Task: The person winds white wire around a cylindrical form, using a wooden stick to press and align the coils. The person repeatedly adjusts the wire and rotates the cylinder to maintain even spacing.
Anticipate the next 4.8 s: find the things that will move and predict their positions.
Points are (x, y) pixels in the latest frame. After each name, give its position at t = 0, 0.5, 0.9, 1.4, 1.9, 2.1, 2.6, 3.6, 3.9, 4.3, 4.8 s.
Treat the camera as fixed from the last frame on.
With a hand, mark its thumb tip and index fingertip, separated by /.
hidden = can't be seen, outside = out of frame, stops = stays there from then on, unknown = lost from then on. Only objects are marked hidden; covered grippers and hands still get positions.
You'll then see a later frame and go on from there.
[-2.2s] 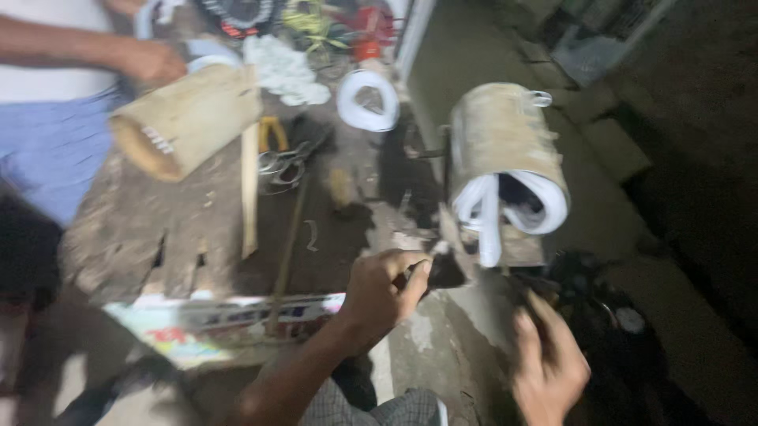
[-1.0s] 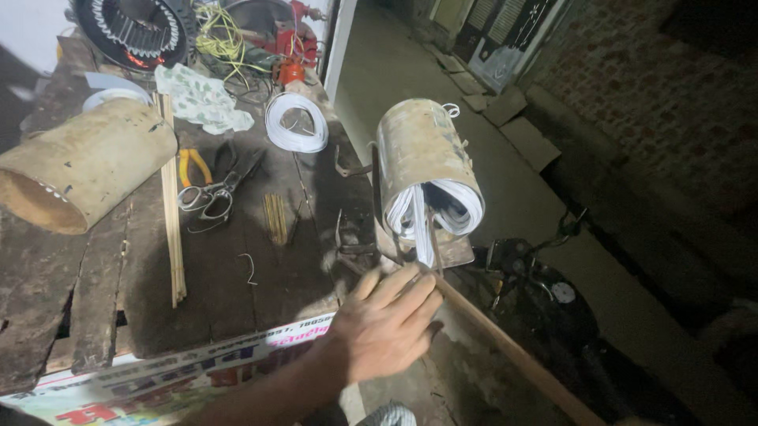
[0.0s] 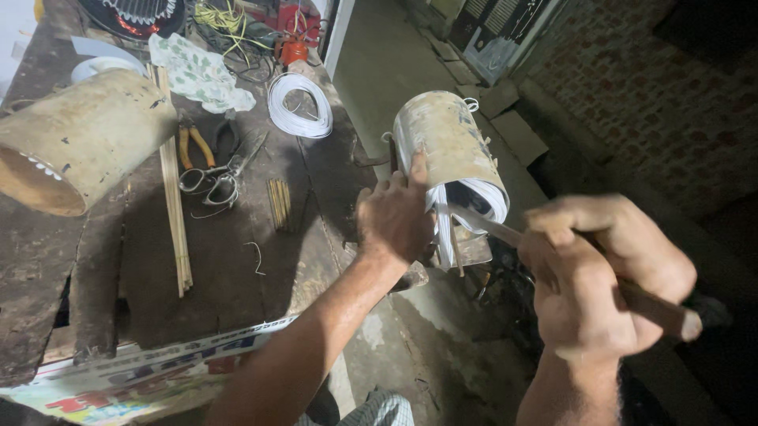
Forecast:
metal cylinder stator with white wire coils: (448, 160) (443, 157) (444, 162) (447, 156) (445, 156) (440, 148) (443, 158) (457, 172) (451, 168) (452, 164) (451, 157)
brown wooden stick: (568, 263) (498, 207) (507, 250) (531, 222) (509, 184) (475, 167) (626, 322) (469, 278) (457, 232) (440, 238) (424, 193)
left hand: (433, 212)/(412, 154) (416, 193)/(409, 154) (410, 214)/(409, 157) (428, 208)/(410, 150) (421, 208)/(406, 161) (415, 197)/(408, 141) (416, 209)/(402, 151) (504, 130)/(499, 97) (476, 113)/(469, 102) (462, 106)/(455, 93) (462, 100)/(454, 88)
right hand: (579, 225)/(551, 220) (548, 187)/(519, 179) (518, 243)/(502, 236) (582, 255)/(553, 237) (505, 185)/(502, 189) (474, 174)/(463, 173) (704, 350)/(724, 305) (468, 329)/(469, 303) (463, 299)/(472, 281) (453, 301)/(457, 279) (438, 246)/(444, 222)

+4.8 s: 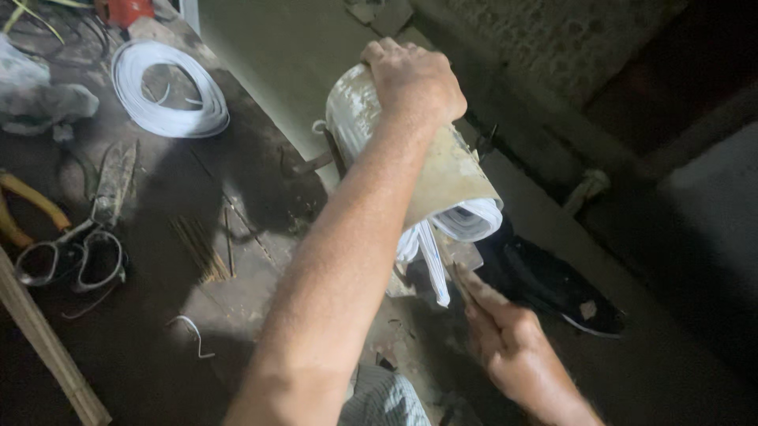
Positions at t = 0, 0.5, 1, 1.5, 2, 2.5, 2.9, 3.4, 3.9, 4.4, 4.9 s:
metal cylinder stator with white wire coils: (426, 160) (446, 178) (470, 202) (472, 204) (523, 232) (506, 228) (507, 220) (498, 218) (502, 220) (508, 226) (525, 235)
brown wooden stick: (459, 282) (499, 375) (661, 391) (717, 374) outside (738, 333) (690, 316) (681, 335) (714, 333) (714, 345) outside
left hand: (440, 92)/(420, 72) (510, 140)/(466, 101) (556, 241)/(535, 199) (447, 237)/(451, 163) (480, 362)/(501, 348) (537, 345)/(518, 322) (539, 331)/(524, 315) (496, 327)/(508, 317) (501, 343)/(510, 334) (506, 342)/(511, 313) (520, 356)/(532, 335)
right hand: (469, 314)/(460, 271) (483, 391)/(485, 352) (569, 366)/(573, 337) (628, 333)/(624, 318) (578, 318)/(607, 268) (564, 300)/(586, 249) (558, 307)/(580, 241) (553, 305)/(592, 234) (565, 298)/(586, 240) (560, 325)/(593, 252) (585, 331)/(624, 283)

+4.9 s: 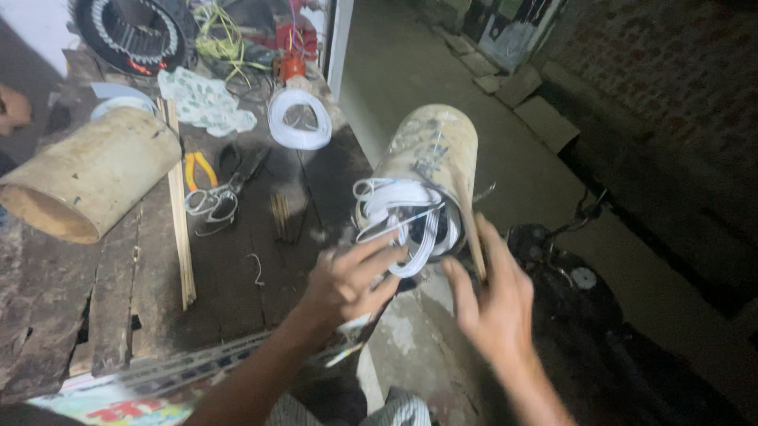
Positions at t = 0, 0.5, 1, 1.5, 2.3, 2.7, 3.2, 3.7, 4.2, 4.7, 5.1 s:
metal cylinder stator with white wire coils: (422, 181) (421, 179) (421, 179) (425, 175) (424, 179) (435, 178) (437, 178) (473, 193) (430, 189) stops
brown wooden stick: (471, 237) (293, 329) (230, 279) stops
left hand: (392, 278)/(397, 254) (270, 283)/(278, 292) (316, 257)/(293, 213) (383, 235)/(375, 212) (385, 202)/(375, 160) (408, 207)/(408, 154) (479, 213)/(470, 213) (495, 192)/(522, 157) (407, 114)/(405, 118) (417, 127)/(419, 126) (422, 133)/(432, 131)
right hand: (450, 265)/(485, 222) (329, 379)/(325, 332) (450, 252)/(468, 210) (452, 218)/(449, 207) (460, 220)/(448, 173) (483, 218)/(488, 191) (501, 248)/(513, 227) (523, 269)/(542, 254) (506, 279)/(507, 252) (482, 280)/(458, 263) (483, 288)/(461, 278)

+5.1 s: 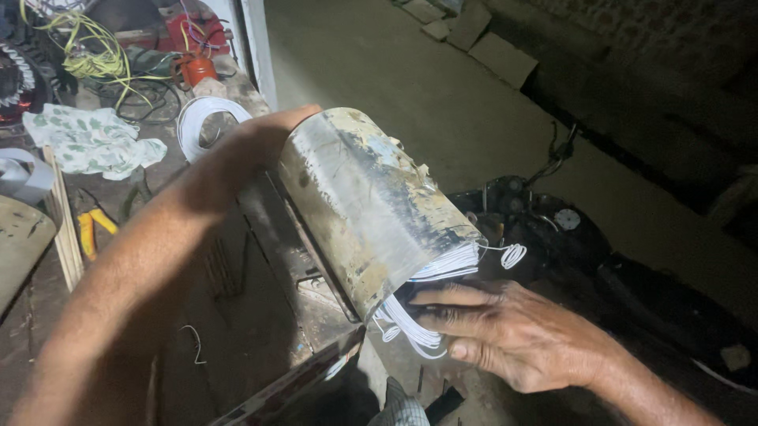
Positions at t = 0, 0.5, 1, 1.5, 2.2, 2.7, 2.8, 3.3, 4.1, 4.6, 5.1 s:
left hand: (344, 156)/(358, 147) (321, 138)/(344, 126) (324, 149)/(347, 146) (329, 142)/(346, 131) (328, 151)/(346, 146) (330, 152)/(339, 143) (326, 150)/(331, 138) (339, 150)/(357, 139) (332, 160)/(350, 141) (323, 161)/(332, 160) (326, 164)/(325, 158)
right hand: (452, 350)/(426, 332) (438, 356)/(466, 329) (507, 293)/(513, 262) (442, 252)/(457, 241) (450, 255)/(460, 238) (444, 252)/(455, 227) (445, 249)/(455, 229) (452, 256)/(458, 244) (455, 256)/(457, 248) (459, 264)/(459, 236) (444, 254)/(460, 238)

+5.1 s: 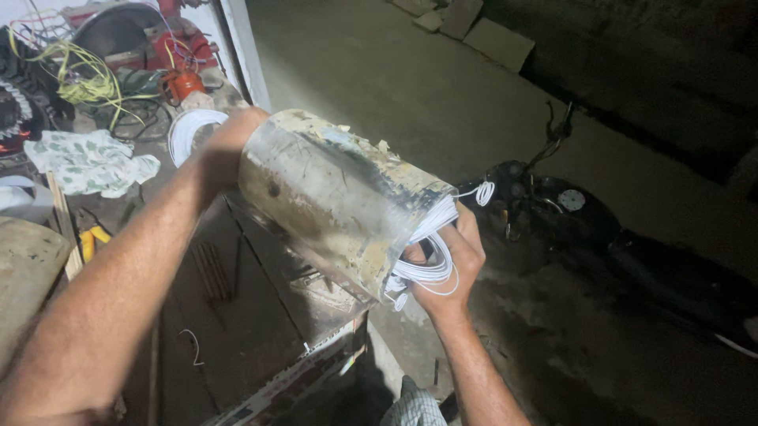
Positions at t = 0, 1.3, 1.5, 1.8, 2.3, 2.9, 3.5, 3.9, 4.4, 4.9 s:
metal cylinder stator with white wire coils: (346, 204) (352, 198) (355, 198) (353, 198) (352, 196) (360, 194) (372, 175) (341, 168) (335, 171) (317, 161)
left hand: (292, 155)/(293, 150) (291, 154)/(306, 143) (283, 159)/(292, 148) (279, 157)/(281, 152) (276, 164)/(283, 156) (280, 162)/(283, 154) (260, 208)/(260, 196) (342, 346)/(327, 297) (380, 330)/(354, 303) (361, 306)/(335, 301)
right hand: (410, 234)/(425, 216) (415, 233)/(424, 216) (418, 237)/(421, 218) (418, 233)/(429, 216) (424, 236)/(428, 222) (420, 241)/(435, 214) (476, 210)/(493, 174) (379, 283)/(403, 223) (380, 238)/(345, 175) (357, 222)/(313, 162)

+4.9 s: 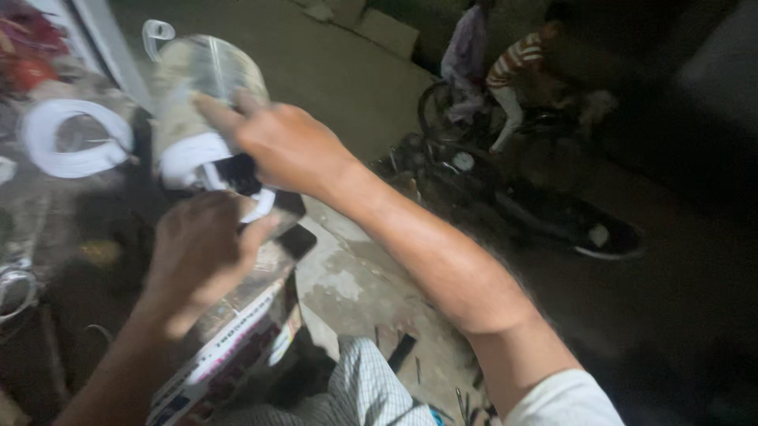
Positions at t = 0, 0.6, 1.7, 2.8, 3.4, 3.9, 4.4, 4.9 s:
metal cylinder stator with white wire coils: (211, 118) (208, 125) (236, 119) (236, 123) (235, 119) stops
brown wooden stick: (56, 361) (56, 361) (84, 407) (373, 229) (323, 193) (339, 173) (370, 211) (321, 184)
left hand: (272, 216)/(249, 222) (255, 227)/(229, 213) (92, 379)/(67, 389) (262, 213)/(241, 168) (243, 190)/(226, 174) (238, 186)/(207, 158) (250, 197)/(222, 167) (240, 186)/(225, 159)
right hand: (256, 150)/(203, 90) (245, 161)/(172, 103) (300, 359)/(287, 357) (393, 224)/(383, 210) (328, 167)/(315, 152) (346, 136)/(329, 131) (373, 183)/(349, 187) (322, 158)/(308, 146)

